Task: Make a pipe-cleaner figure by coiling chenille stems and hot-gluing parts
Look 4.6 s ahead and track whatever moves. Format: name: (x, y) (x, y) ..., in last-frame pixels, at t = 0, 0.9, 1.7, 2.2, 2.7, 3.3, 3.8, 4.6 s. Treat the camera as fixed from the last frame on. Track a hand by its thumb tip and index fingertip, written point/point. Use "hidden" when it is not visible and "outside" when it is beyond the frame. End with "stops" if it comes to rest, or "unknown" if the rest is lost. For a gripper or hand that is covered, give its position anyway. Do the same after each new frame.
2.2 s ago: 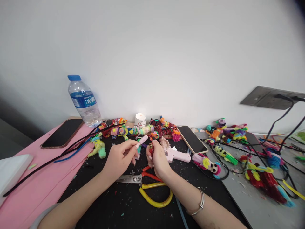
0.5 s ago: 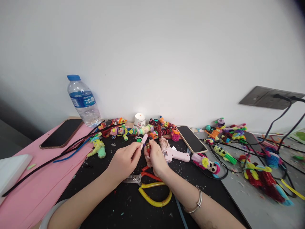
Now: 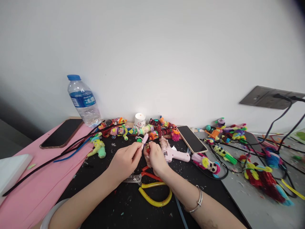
red lighter: (147, 149) (148, 149) (149, 148) (152, 145) (150, 149) (133, 159) (131, 162) (137, 163)
pale pink pipe-cleaner piece: (145, 139) (145, 139) (145, 140) (145, 141) (136, 135) (125, 128) (124, 128) (133, 134)
left hand: (140, 148)/(143, 148) (140, 148)/(143, 148) (140, 150)/(144, 150) (139, 151)/(143, 151) (133, 139)/(135, 140) (123, 133)/(125, 134) (123, 133)/(125, 134) (132, 138)/(133, 137)
right hand: (149, 143)/(149, 154) (150, 143)/(149, 154) (150, 142)/(150, 154) (154, 138)/(151, 153) (149, 141)/(147, 152) (136, 163)/(129, 160) (147, 139)/(141, 143) (150, 129)/(138, 134)

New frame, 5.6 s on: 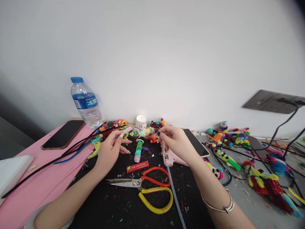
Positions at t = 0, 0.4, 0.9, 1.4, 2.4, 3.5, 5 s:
pale pink pipe-cleaner piece: (127, 131) (133, 135) (130, 133) (136, 137) (129, 134) (129, 147) hidden
green pipe-cleaner figure with black hair and purple arm: (139, 150) (139, 150) (139, 150) (139, 150) (139, 150) (139, 150) (143, 144)
left hand: (124, 135)/(125, 133) (131, 139)/(130, 139) (127, 137)/(127, 137) (132, 141)/(133, 141) (125, 138)/(126, 138) (126, 148)/(121, 155) (144, 153)/(141, 151)
right hand: (160, 136)/(157, 139) (140, 150)/(138, 151) (144, 147)/(139, 145) (141, 151)/(137, 158) (169, 139)/(172, 147) (179, 144)/(179, 149) (152, 149)/(150, 153)

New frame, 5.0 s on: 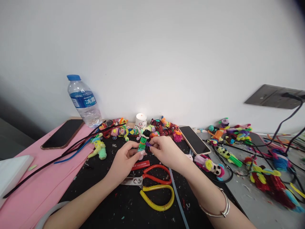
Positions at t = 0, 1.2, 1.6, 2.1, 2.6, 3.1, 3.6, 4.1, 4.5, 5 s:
green pipe-cleaner figure with black hair and purple arm: (143, 142) (140, 141) (138, 141) (144, 148) (145, 148) (144, 147) (145, 147) (139, 143) (133, 137) (127, 135)
pink hot glue gun: (188, 158) (169, 152) (178, 150) (171, 156) (171, 156) (169, 158) (171, 158) (171, 155) (170, 157) (172, 158)
left hand: (144, 152)/(141, 149) (143, 147)/(139, 141) (144, 150)/(136, 143) (149, 158)/(141, 148) (150, 158)/(140, 149) (149, 158)/(140, 149) (149, 160)/(140, 149) (145, 151)/(137, 144) (138, 144)/(131, 140) (133, 140)/(126, 137)
right hand: (152, 147)/(150, 151) (177, 160)/(173, 148) (172, 155)/(171, 150) (165, 163)/(164, 162) (165, 163)/(164, 162) (165, 163)/(165, 165) (165, 163)/(166, 165) (167, 159)/(168, 159) (179, 162)/(170, 154) (185, 161)/(174, 149)

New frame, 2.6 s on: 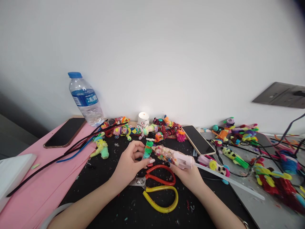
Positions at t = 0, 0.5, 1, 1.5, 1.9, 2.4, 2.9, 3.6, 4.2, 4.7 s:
pale pink pipe-cleaner piece: hidden hidden hidden hidden hidden hidden (125, 143) (161, 145) (165, 155) (160, 160)
green pipe-cleaner figure with black hair and purple arm: (149, 148) (148, 148) (149, 148) (143, 143) (137, 136) (130, 134) (119, 127) (143, 143) (152, 150) (155, 153)
left hand: (153, 159)/(144, 149) (152, 158)/(143, 149) (153, 160)/(143, 149) (148, 152)/(140, 144) (142, 144)/(134, 139) (136, 140)/(129, 137) (125, 133)/(120, 132) (147, 149)/(140, 145) (156, 160)/(149, 154) (158, 165)/(151, 157)
right hand: (169, 164)/(167, 163) (169, 164)/(169, 166) (169, 164)/(169, 166) (171, 159)/(172, 159) (183, 163)/(173, 154) (189, 162)/(177, 149) (134, 148)/(128, 149) (165, 149)/(166, 146) (169, 159)/(170, 155) (165, 163)/(165, 162)

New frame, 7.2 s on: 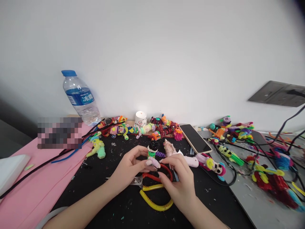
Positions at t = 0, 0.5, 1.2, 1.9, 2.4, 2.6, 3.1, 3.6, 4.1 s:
pale pink pipe-cleaner piece: (154, 163) (155, 163) (156, 163) (156, 163) (156, 162) (156, 162) (156, 162) (148, 150) (135, 136)
green pipe-cleaner figure with black hair and purple arm: (152, 155) (153, 154) (154, 155) (154, 154) (153, 154) (153, 154) (153, 154) (144, 143) (130, 131)
dark red and orange pipe-cleaner figure: (172, 127) (172, 127) (172, 127) (172, 127) (172, 127) (172, 127) (172, 127) (172, 127) (166, 121)
left hand: (152, 160)/(149, 154) (153, 162)/(148, 159) (153, 163)/(148, 161) (153, 164)/(148, 161) (153, 164)/(148, 162) (153, 164)/(148, 162) (153, 164)/(148, 162) (144, 150)/(140, 148) (131, 138)/(128, 137)
right hand: (162, 169)/(163, 164) (161, 166)/(158, 167) (163, 165)/(159, 167) (162, 165)/(158, 168) (163, 166)/(159, 168) (162, 165)/(158, 169) (163, 166)/(158, 169) (171, 156)/(166, 153) (157, 128)/(164, 125)

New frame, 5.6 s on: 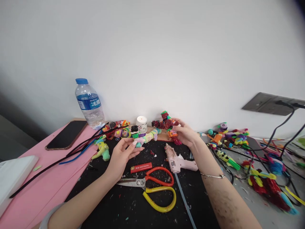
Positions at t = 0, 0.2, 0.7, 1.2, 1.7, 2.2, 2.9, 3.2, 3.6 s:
pale pink pipe-cleaner piece: (139, 141) (139, 141) (140, 141) (141, 141) (140, 145) (142, 147) (147, 154) (146, 155) (143, 157)
green pipe-cleaner figure with black hair and purple arm: (136, 137) (136, 137) (138, 137) (138, 138) (142, 145) (144, 145) (148, 150) (147, 151) (146, 155)
dark red and orange pipe-cleaner figure: (174, 132) (178, 132) (177, 131) (170, 128) stops
left hand: (137, 141)/(134, 141) (138, 142)/(134, 141) (137, 141)/(136, 142) (138, 142)/(136, 143) (138, 145)/(138, 144) (140, 147)/(138, 146) (145, 151)/(144, 151) (143, 149)/(143, 154) (143, 148)/(143, 154)
right hand: (172, 129)/(172, 120) (176, 131)/(172, 120) (180, 129)/(174, 124) (168, 119)/(168, 117) (155, 138)/(153, 141) (153, 144)/(152, 149) (150, 142)/(149, 142) (149, 144)/(153, 146) (147, 145)/(154, 148)

